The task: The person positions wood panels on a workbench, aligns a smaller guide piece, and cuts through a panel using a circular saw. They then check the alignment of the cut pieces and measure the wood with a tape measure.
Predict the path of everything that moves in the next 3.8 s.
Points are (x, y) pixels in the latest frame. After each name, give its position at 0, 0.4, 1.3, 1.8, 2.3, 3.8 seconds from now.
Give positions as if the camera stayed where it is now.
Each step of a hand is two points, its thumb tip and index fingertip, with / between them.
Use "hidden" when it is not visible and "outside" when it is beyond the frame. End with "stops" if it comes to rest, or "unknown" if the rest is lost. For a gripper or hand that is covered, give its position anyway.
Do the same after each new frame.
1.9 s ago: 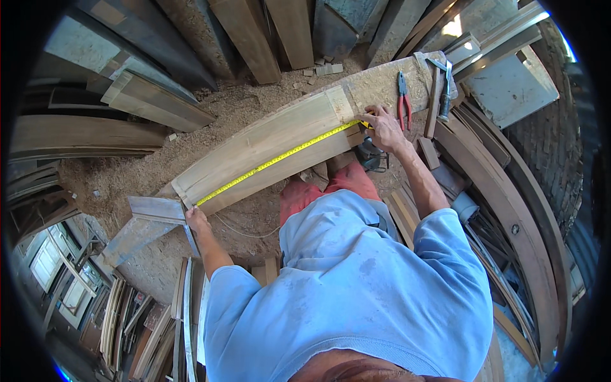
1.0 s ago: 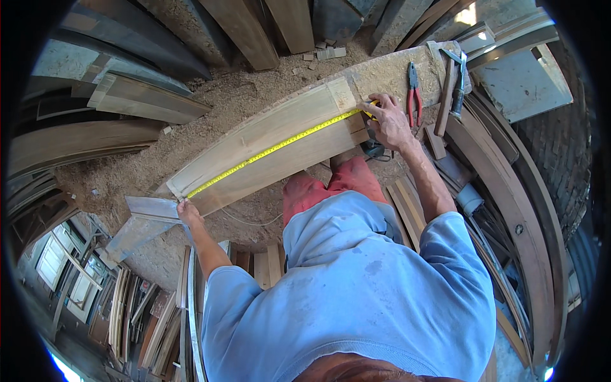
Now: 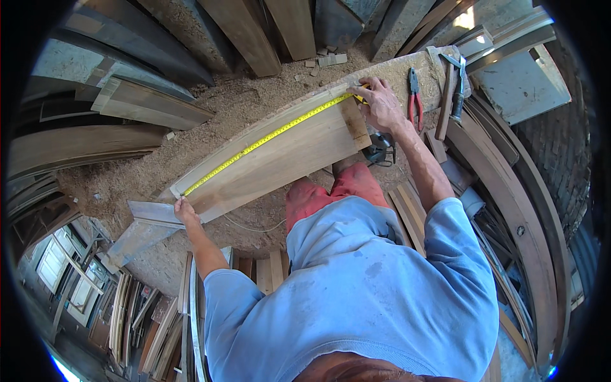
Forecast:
yellow tape measure: (362, 94) (359, 95) (357, 100) (356, 101) (352, 109) (328, 149)
left hand: (183, 195)/(182, 196) (181, 194)/(180, 195) (180, 192)/(179, 193) (180, 192)/(178, 193) (182, 189)/(180, 188) (209, 204)/(209, 203)
right hand: (367, 107)/(352, 90) (364, 109)/(349, 91) (356, 108)/(346, 96) (361, 110)/(347, 95) (352, 119)/(341, 105) (325, 166)/(314, 151)

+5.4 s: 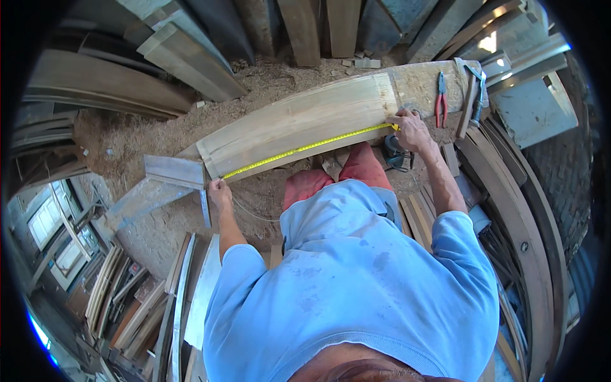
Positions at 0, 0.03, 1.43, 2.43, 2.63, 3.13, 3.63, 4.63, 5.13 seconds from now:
yellow tape measure: (396, 125) (395, 125) (409, 126) (388, 157) (386, 155) (383, 151) (379, 148) (392, 120) (400, 137)
long pale wood panel: (300, 124) (300, 124) (300, 124) (304, 119) (295, 119) (292, 129) (292, 125) (293, 113) (308, 124)
left hand: (221, 180)/(221, 181) (221, 180)/(221, 182) (210, 186)/(216, 189) (292, 146)/(297, 123) (286, 140)/(294, 121) (272, 154)/(290, 122) (272, 141)/(285, 116) (285, 90)/(272, 94) (299, 105)/(287, 99)
right hand: (398, 134)/(388, 121) (398, 135)/(388, 122) (414, 134)/(402, 120) (380, 164)/(389, 149) (373, 167)/(379, 158) (375, 162)/(373, 158) (382, 147)/(383, 139) (387, 120)/(392, 109) (395, 137)/(400, 127)

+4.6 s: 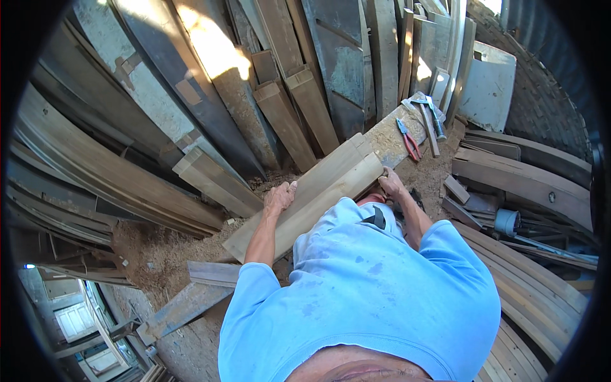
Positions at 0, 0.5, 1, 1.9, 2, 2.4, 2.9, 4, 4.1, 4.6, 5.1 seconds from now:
yellow tape measure: (384, 176) (396, 184) hidden hidden hidden (384, 210) (383, 206) (414, 128) stops
long pale wood panel: (307, 197) (323, 204) (312, 213) stops
left hand: (297, 182)/(289, 190) (312, 193)/(302, 194) (321, 244)/(305, 222) (310, 241)/(302, 218) (304, 238)/(300, 219) (296, 236)/(298, 217) (302, 244)/(294, 220) (336, 231)/(317, 211) (336, 230)/(319, 210) (263, 278)/(244, 277) (258, 287)/(255, 287)
right hand: (382, 178)/(383, 169) (394, 189)/(395, 181) (393, 186)/(390, 178) (388, 197)/(396, 187) (381, 206)/(390, 199) (377, 215)/(385, 211) (383, 198)/(388, 207) (405, 134)/(412, 123) (397, 138)/(402, 127) (369, 197)/(366, 180) (396, 219)/(400, 218)

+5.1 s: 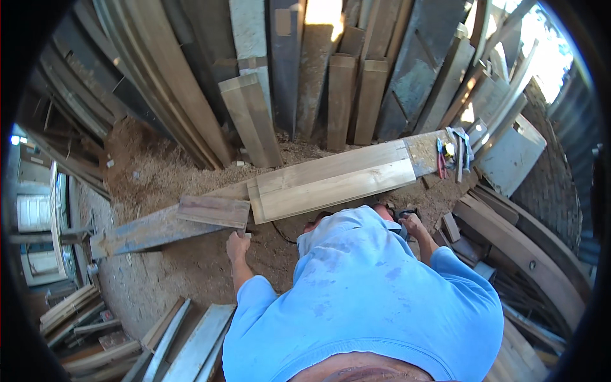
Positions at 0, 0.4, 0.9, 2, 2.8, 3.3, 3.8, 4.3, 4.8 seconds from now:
T-shaped wooden saw guide: (214, 211) (246, 170) (364, 167) (376, 153) stops
left hand: (243, 239)/(238, 239) (267, 210)/(259, 209) (346, 219)/(344, 206) (349, 213)/(367, 195) (352, 212)/(368, 195) (355, 211)/(366, 181) (357, 209)/(365, 182) (352, 208)/(362, 182) (348, 211)/(361, 183)
right hand: (396, 221)/(399, 222) (379, 210)/(380, 217) (365, 198)/(360, 202) (373, 194)/(370, 196) (376, 194)/(373, 194) (377, 189)/(372, 195) (397, 228)/(393, 232) (398, 245)/(398, 249) (396, 249)/(397, 247)

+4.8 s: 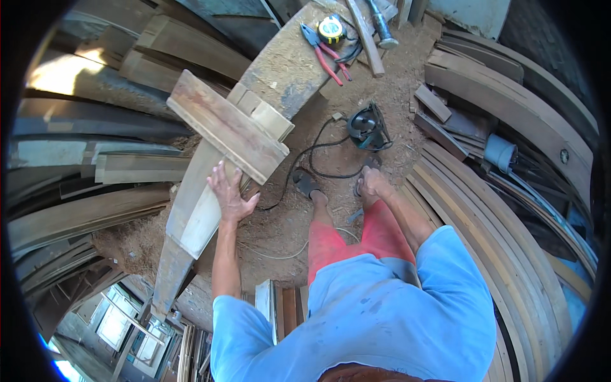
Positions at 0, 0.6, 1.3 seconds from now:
teal circular saw: (368, 128) (370, 125) (385, 166)
right hand: (362, 181)/(365, 175) (364, 153)/(361, 148) (390, 170)/(390, 159)

